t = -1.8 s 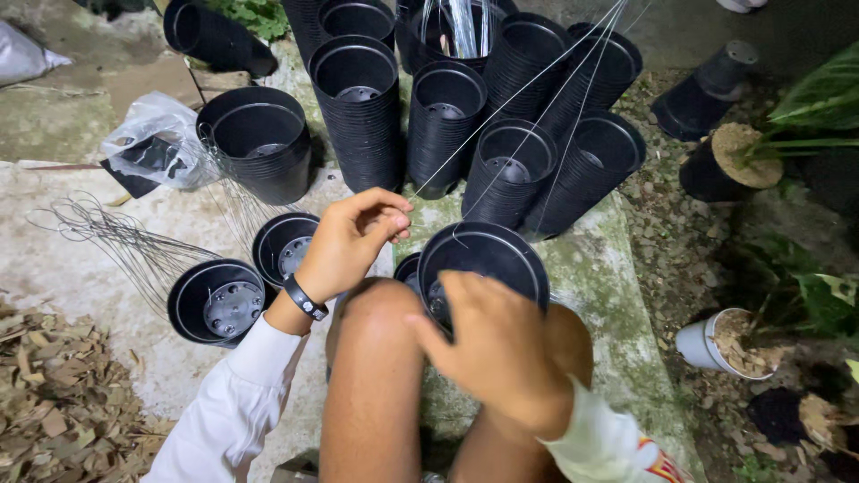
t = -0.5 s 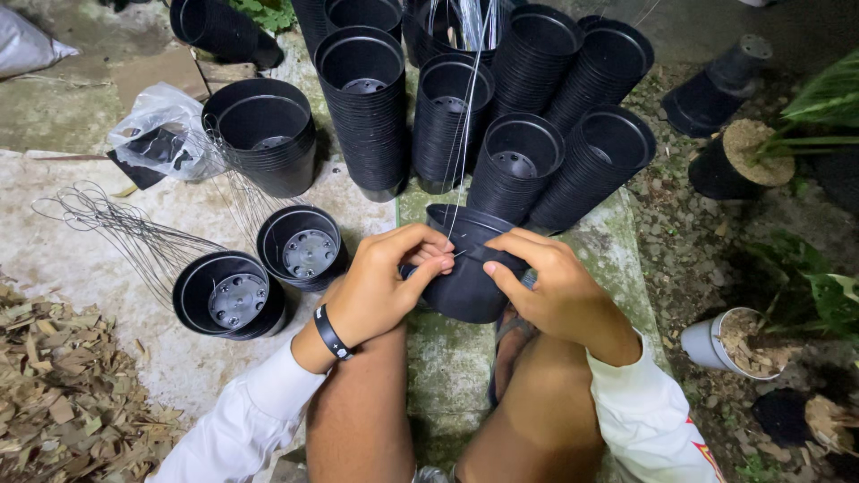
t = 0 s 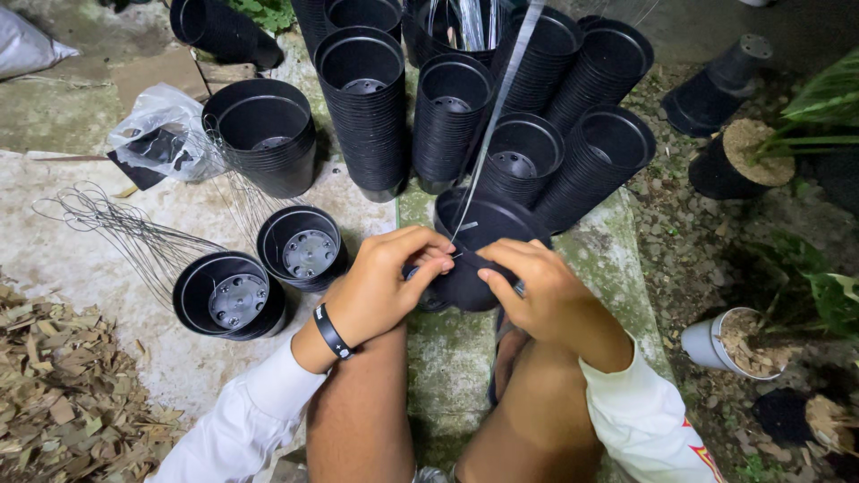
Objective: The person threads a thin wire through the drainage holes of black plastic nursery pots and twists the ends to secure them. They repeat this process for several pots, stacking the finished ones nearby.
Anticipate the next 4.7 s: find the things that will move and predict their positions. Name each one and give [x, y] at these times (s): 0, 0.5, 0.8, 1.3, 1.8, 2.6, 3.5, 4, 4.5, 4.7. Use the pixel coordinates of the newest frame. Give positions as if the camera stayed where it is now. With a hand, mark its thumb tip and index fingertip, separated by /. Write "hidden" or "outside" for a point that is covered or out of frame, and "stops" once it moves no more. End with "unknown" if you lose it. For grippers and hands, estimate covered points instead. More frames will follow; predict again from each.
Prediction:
black plastic nursery pot: [486, 251] [481, 257] [480, 260] [477, 269] [484, 283] [492, 281] [477, 313] stops
thin three-strand wire hanger: [499, 114] [500, 123] [511, 118] [497, 124] [491, 134] [479, 155] [478, 158] [483, 158] [506, 159] [511, 153]
left hand: [443, 261]/[447, 249] [448, 285]/[457, 270] [449, 283]/[459, 271] [461, 293]/[463, 271] [469, 322]/[464, 304] [474, 330]/[474, 315] [485, 331]/[477, 313] [491, 336]/[489, 328] [488, 336]/[484, 326] [488, 332]/[488, 306]
right hand: [484, 274]/[483, 254] [481, 287]/[478, 269] [480, 292]/[477, 274] [482, 301]/[479, 285] [492, 326]/[491, 310] [498, 308]/[496, 307] [498, 312]/[504, 317] [501, 324]/[508, 322] [499, 284]/[499, 293] [501, 280]/[500, 290]

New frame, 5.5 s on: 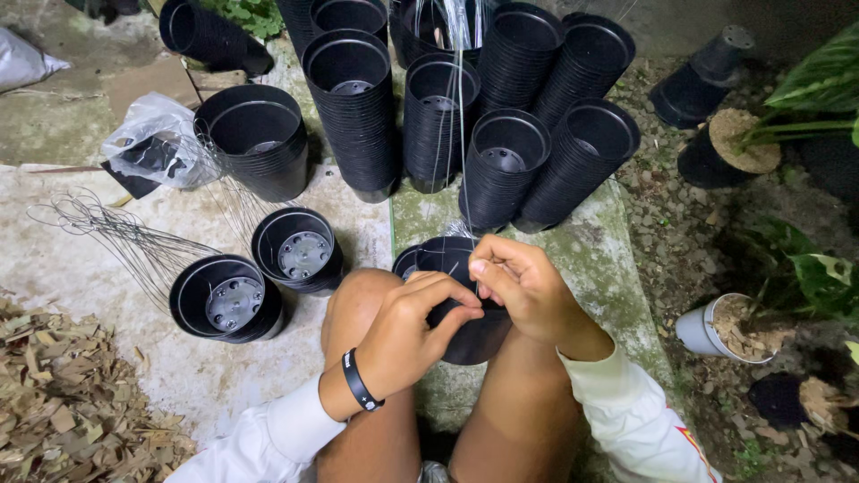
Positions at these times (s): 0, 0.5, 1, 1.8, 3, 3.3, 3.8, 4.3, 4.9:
black plastic nursery pot: [460, 301] [460, 298] [461, 300] [466, 299] [460, 296] [464, 303] [479, 276] [459, 310] [459, 276]
thin three-strand wire hanger: [459, 148] [480, 147] [496, 145] [491, 151] [489, 150] [527, 139] [536, 115] [499, 144] [561, 123]
left hand: [472, 313]/[470, 306] [469, 312]/[464, 306] [459, 313]/[471, 315] [460, 309]/[465, 309] [388, 249]/[403, 223] [411, 264]/[437, 250] [430, 299]/[426, 287] [468, 294]/[456, 286] [477, 301]/[466, 290]
right hand: [476, 266]/[479, 282] [487, 271]/[488, 282] [490, 284]/[489, 294] [491, 294]/[494, 305] [490, 297]/[495, 305] [516, 289]/[516, 298] [567, 221]/[564, 223] [490, 264]/[487, 250] [491, 269]/[488, 269]

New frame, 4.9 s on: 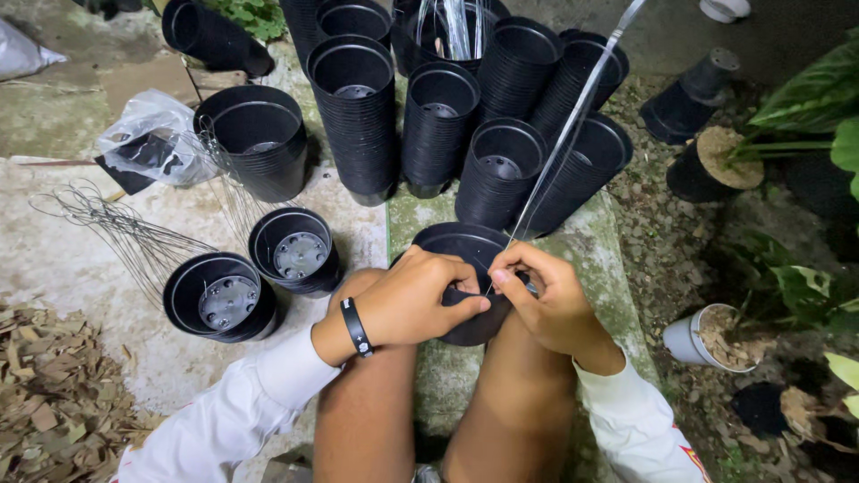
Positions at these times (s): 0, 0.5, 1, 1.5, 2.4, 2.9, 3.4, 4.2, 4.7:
thin three-strand wire hanger: [566, 141] [560, 143] [548, 146] [540, 145] [520, 144] [550, 154] [562, 156] [567, 160] [573, 168]
left hand: [482, 307]/[471, 296] [481, 303]/[476, 293] [488, 307]/[491, 301] [483, 301]/[487, 287] [487, 300]/[494, 280] [485, 306]/[483, 301] [488, 311]/[480, 299] [478, 315]/[488, 315] [481, 308]/[480, 301]
right hand: [495, 277]/[492, 277] [495, 276]/[493, 278] [498, 270]/[498, 277] [495, 261]/[495, 269] [487, 248]/[489, 258] [501, 254]/[500, 266] [504, 257]/[504, 269] [503, 284]/[504, 295] [510, 279]/[509, 292]

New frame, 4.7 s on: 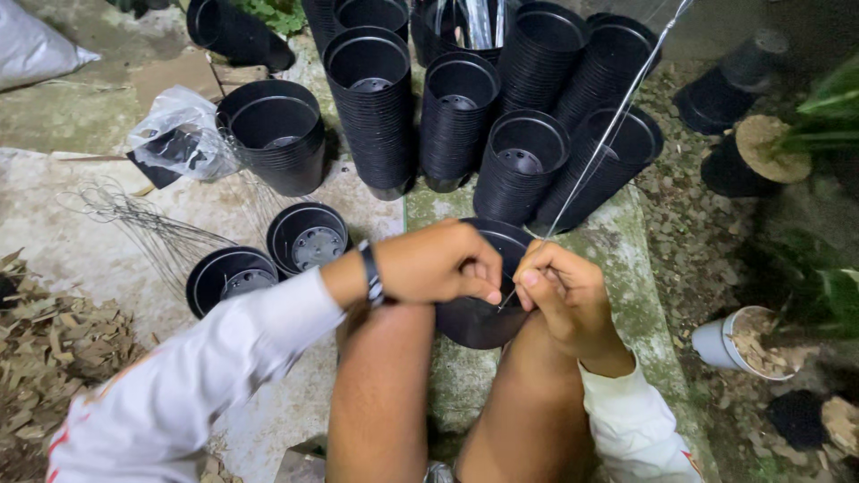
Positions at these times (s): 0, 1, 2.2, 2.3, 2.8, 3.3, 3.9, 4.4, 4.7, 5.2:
black plastic nursery pot: [483, 284] [480, 275] [466, 261] [461, 268] [454, 250] [430, 256] [383, 247] [372, 238] [337, 227] [296, 222]
thin three-strand wire hanger: [600, 154] [614, 146] [458, 103] [447, 100] [431, 82] [424, 79] [337, 83] [368, 98] [378, 131] [224, 166]
left hand: [496, 301]/[495, 294] [469, 318]/[476, 288] [430, 45]/[425, 27] [435, 33]/[445, 31] outside/[423, 12] outside/[421, 8] outside [279, 99]/[258, 57] [272, 174]/[257, 133] [222, 146]/[213, 132]
right hand: [527, 272]/[526, 285] [531, 266]/[531, 279] [485, 309]/[478, 289] [482, 317]/[472, 296] [459, 307]/[461, 296] [434, 313]/[452, 304] [386, 312]/[397, 296] [385, 292]/[379, 284] [350, 276]/[339, 268] [313, 266]/[297, 261]

